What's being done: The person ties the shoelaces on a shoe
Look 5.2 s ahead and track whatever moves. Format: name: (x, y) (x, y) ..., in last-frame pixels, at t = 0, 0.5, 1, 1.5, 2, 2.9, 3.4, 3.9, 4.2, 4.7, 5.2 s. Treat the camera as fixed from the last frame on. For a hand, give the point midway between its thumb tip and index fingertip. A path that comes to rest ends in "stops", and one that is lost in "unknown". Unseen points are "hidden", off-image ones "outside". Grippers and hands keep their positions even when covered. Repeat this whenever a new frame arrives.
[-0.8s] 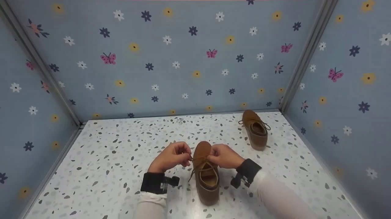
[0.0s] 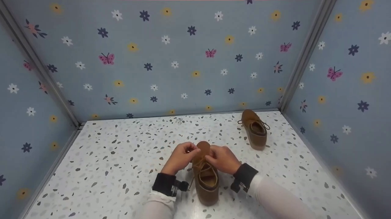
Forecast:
left hand: (194, 148) (198, 153) (196, 153) (196, 152) (196, 153) (194, 150) (192, 150) (189, 150) (187, 152) (182, 155) (186, 154)
right hand: (205, 155) (204, 155) (205, 156) (199, 168) (198, 166) (215, 150) (217, 147) (223, 145) (224, 146) (227, 148) (222, 149)

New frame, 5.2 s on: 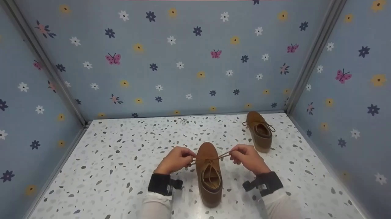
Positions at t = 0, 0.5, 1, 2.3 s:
left hand: (189, 155) (191, 155) (194, 146) (195, 150)

